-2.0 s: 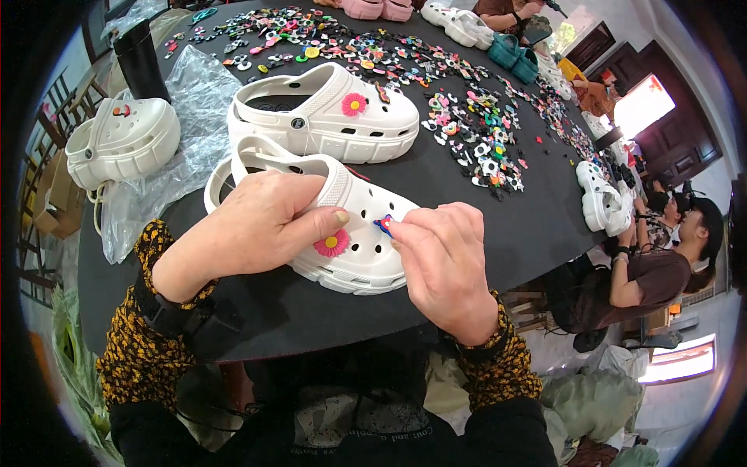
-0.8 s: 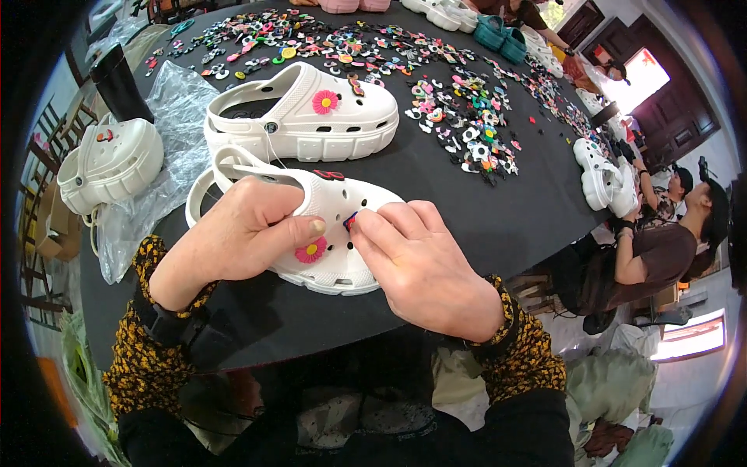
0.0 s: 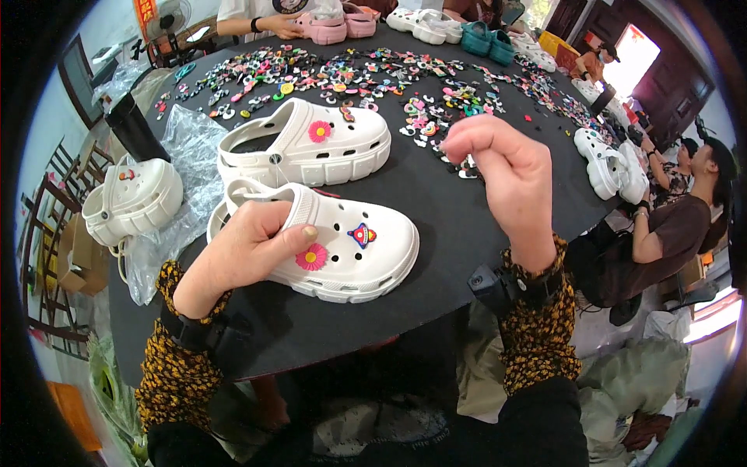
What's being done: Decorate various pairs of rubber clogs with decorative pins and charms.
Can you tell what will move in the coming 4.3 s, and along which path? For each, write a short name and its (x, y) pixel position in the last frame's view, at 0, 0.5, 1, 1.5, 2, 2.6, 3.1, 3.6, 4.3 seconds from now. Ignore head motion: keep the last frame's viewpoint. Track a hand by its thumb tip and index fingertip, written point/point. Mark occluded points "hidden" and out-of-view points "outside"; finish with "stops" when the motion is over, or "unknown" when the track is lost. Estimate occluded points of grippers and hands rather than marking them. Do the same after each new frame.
left hand: (312, 230)/(316, 233) (306, 231)/(309, 227) (295, 232)/(298, 229) (302, 234)/(301, 227) (297, 237)/(302, 228) (300, 237)/(305, 227) (301, 235)/(304, 229) (303, 232)/(306, 230) (306, 227)/(308, 227)
right hand: (470, 152)/(446, 153) (417, 134)/(400, 131) (405, 155)/(387, 155) (402, 161)/(381, 162) (379, 218)/(362, 224) (378, 226)/(372, 231) (383, 221)/(372, 230) (382, 226)/(378, 233) (382, 228)/(371, 234)

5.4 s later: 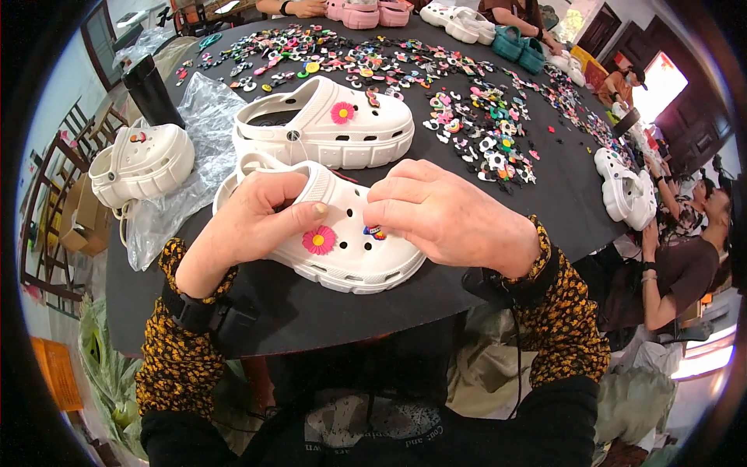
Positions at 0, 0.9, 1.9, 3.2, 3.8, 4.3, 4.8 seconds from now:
right hand: (391, 233)/(379, 219) (386, 218)/(380, 217) (391, 236)/(380, 216) (386, 225)/(383, 213) (389, 222)/(387, 214) (385, 228)/(394, 219) (388, 227)/(386, 209)

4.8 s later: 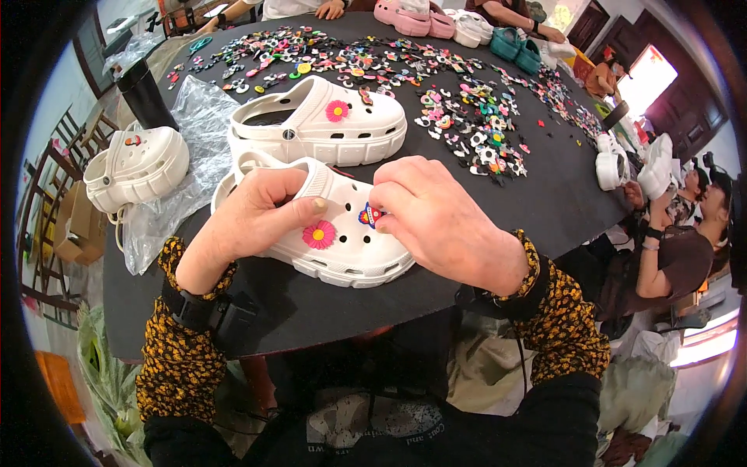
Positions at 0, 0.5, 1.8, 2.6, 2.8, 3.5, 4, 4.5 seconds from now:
white clog with pink flower and spaceship charm: (329, 223) (330, 223) (335, 222) (320, 227) (330, 192) (523, 90) (559, 163) (581, 190)
white clog with pink flower and brown charm: (319, 124) (319, 124) (319, 124) (331, 128) (333, 121) (511, 16) (555, 104) (554, 140)
blue and red spaceship charm: (370, 215) (365, 214) (376, 213) (358, 215) (370, 169) (536, 136) (585, 131) hidden
left hand: (323, 203)/(329, 203) (323, 204)/(326, 205) (271, 171)/(267, 185) (293, 180)/(307, 134) (294, 160)/(302, 140) (477, 44)/(481, 45) (541, 129)/(540, 130) (559, 145)/(544, 138)
right hand: (386, 221)/(383, 203) (375, 228)/(372, 209) (454, 141)/(455, 133) (431, 134)/(423, 130) (428, 123)/(422, 122) (385, 158)/(380, 166) (364, 170)/(377, 137) (367, 170)/(367, 143)

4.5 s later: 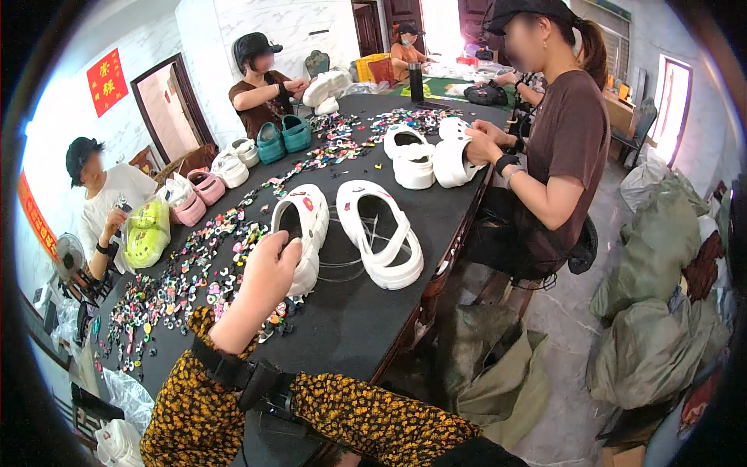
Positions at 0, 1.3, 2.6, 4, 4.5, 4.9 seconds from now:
white clog with pink flower and brown charm: (300, 233) (300, 262) stops
green woven sack: (496, 371) (496, 371) (480, 382) (467, 395) stops
left hand: (293, 245)/(285, 247) (236, 459)/(232, 444) outside/(259, 441) outside/(259, 442) outside/(257, 443) outside/(259, 443)
right hand: (217, 383)/(204, 363) (408, 338)/(401, 336) (507, 423)/(505, 439) (399, 400)/(401, 397) (448, 416)/(448, 407) (453, 414)/(454, 405)

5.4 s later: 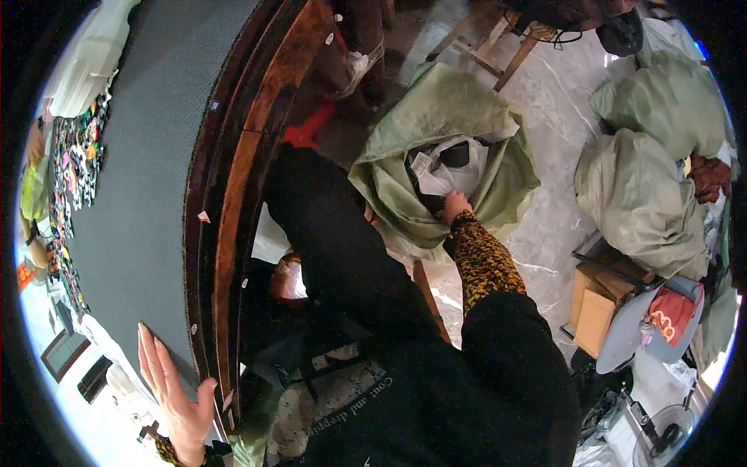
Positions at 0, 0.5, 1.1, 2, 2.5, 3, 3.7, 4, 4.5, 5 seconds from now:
plastic bag of black clogs with colorful charms: hidden hidden (451, 174) (601, 109) hidden (40, 250) (101, 330) (98, 332) (99, 340) (93, 336)
open frosted bag of black clogs: (449, 167) (437, 168) (458, 133) hidden hidden hidden hidden hidden (41, 303) (40, 312)
left hand: (200, 378)/(158, 334) (201, 376)/(158, 335) (204, 371)/(157, 330) (195, 396)/(157, 365) (171, 415)/(143, 392) (152, 410)/(123, 390) (102, 362)/(96, 330) (99, 359)/(92, 329) (104, 362)/(92, 339) (74, 368)/(58, 350)
right hand: (436, 214)/(450, 198) (430, 207)/(439, 198) (469, 172)/(474, 175) unknown

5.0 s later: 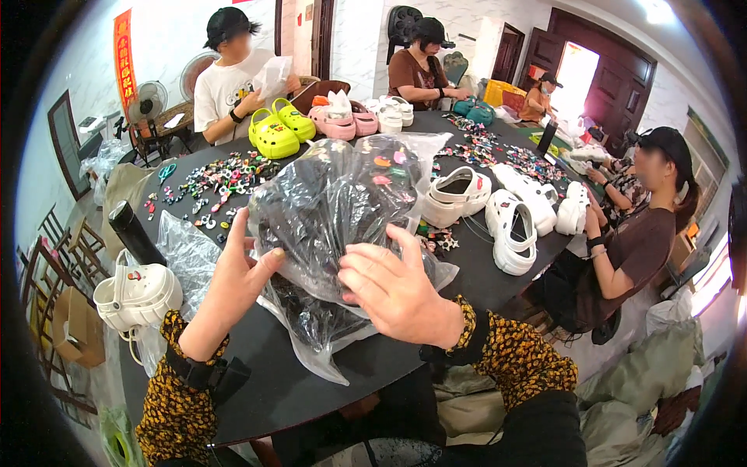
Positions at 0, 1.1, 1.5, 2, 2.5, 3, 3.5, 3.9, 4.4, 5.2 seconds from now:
plastic bag of black clogs with colorful charms: (333, 321) (333, 321) (333, 321) (344, 283) (344, 282) (313, 266) (291, 258) (300, 256) (309, 252) (323, 251)
open frosted bag of black clogs: (338, 216) (351, 174) (385, 176) (391, 167) stops
left hand: (278, 252)/(247, 211) (259, 304)/(248, 271) (262, 307)/(249, 275) (259, 258)/(245, 239) (267, 269)/(258, 253) (231, 294)/(224, 274) (242, 303)/(234, 283) (258, 304)/(248, 286) (242, 293)/(232, 292) (283, 315)/(277, 332)
right hand: (354, 293)/(351, 272) (389, 159)/(403, 138) (404, 178)/(403, 156) (423, 269)/(421, 242) (429, 272)/(423, 260) (397, 198)/(392, 193) (314, 276)/(299, 257) (383, 280)/(386, 267) (400, 267)/(405, 270) (346, 297)/(348, 288)

